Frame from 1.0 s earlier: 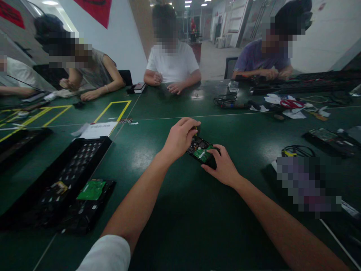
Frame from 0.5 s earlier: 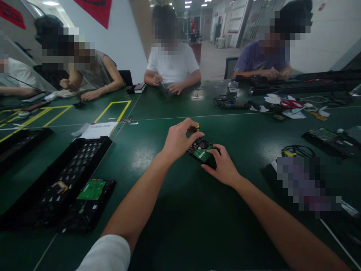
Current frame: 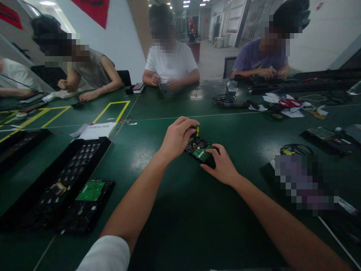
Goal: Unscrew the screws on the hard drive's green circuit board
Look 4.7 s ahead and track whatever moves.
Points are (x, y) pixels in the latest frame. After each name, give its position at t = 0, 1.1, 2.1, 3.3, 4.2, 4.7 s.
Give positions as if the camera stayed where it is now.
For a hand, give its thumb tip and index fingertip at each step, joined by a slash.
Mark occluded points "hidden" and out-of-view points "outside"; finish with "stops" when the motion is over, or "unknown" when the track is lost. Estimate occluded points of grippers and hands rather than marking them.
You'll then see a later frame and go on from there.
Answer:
right hand: (203, 164)/(206, 150) (203, 164)/(206, 150) (203, 162)/(208, 145) (223, 150)/(222, 146) stops

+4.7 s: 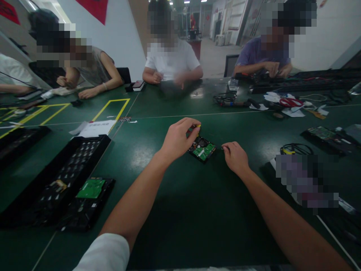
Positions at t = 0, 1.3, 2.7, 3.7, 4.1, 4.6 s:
right hand: (225, 147)/(222, 147) (227, 146)/(223, 145) (229, 143)/(227, 145) (227, 148)/(225, 148) (228, 147)/(225, 146) (232, 145)/(228, 143)

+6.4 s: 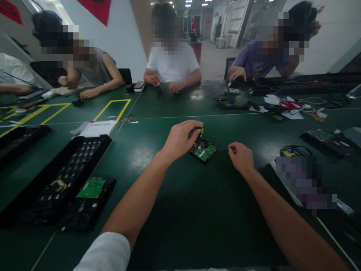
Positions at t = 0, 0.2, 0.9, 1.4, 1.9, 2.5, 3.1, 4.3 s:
black and yellow screwdriver: (200, 132) (200, 133) (197, 130) (197, 132) (197, 129) (194, 129) stops
right hand: (230, 148)/(229, 147) (229, 148)/(229, 148) (231, 145)/(230, 145) (212, 155)/(210, 149) (211, 155)/(210, 150) (212, 153)/(213, 145) stops

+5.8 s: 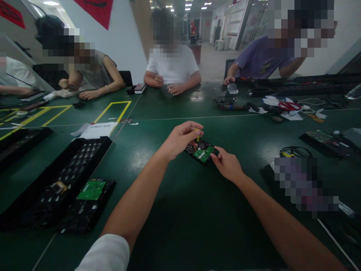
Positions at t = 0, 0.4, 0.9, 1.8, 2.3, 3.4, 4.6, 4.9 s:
right hand: (212, 154)/(214, 147) (212, 154)/(213, 147) (212, 154)/(214, 146) (205, 163)/(214, 147) (203, 165)/(215, 145) (204, 163)/(214, 147) stops

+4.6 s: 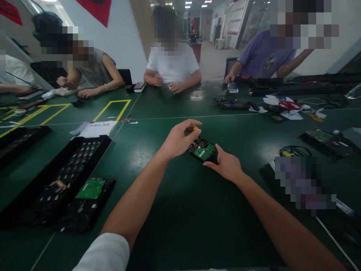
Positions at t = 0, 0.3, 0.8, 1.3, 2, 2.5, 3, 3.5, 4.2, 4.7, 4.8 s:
left hand: (200, 131)/(203, 126) (199, 130)/(203, 127) (201, 132)/(206, 129) (202, 130)/(204, 128) (200, 127)/(203, 127) (198, 128)/(203, 125) (199, 127)/(205, 125) (203, 129)/(204, 127) (202, 129)/(208, 128) (207, 135)/(210, 133) (204, 133)/(208, 131)

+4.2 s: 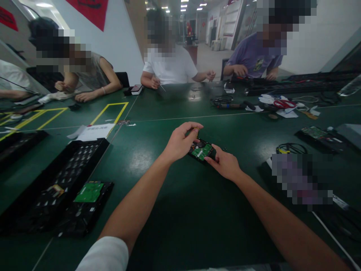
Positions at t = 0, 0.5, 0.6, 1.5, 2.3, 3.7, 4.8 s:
hard drive with green circuit board: (201, 150) (201, 150) (200, 150) (198, 153) (196, 149) (200, 159) (200, 159)
black and yellow screwdriver: (192, 132) (195, 134) (191, 134) (198, 135) (200, 136) stops
left hand: (198, 128)/(204, 127) (203, 135)/(207, 132) (201, 132)/(205, 130) (193, 133)/(192, 128) (204, 161)/(207, 157) (193, 174)/(193, 155) (193, 172)/(193, 153)
right hand: (207, 156)/(212, 144) (207, 156)/(212, 144) (207, 156)/(212, 143) (199, 135)/(194, 126) (196, 138)/(192, 133) (204, 131)/(197, 130) (203, 129)/(202, 126)

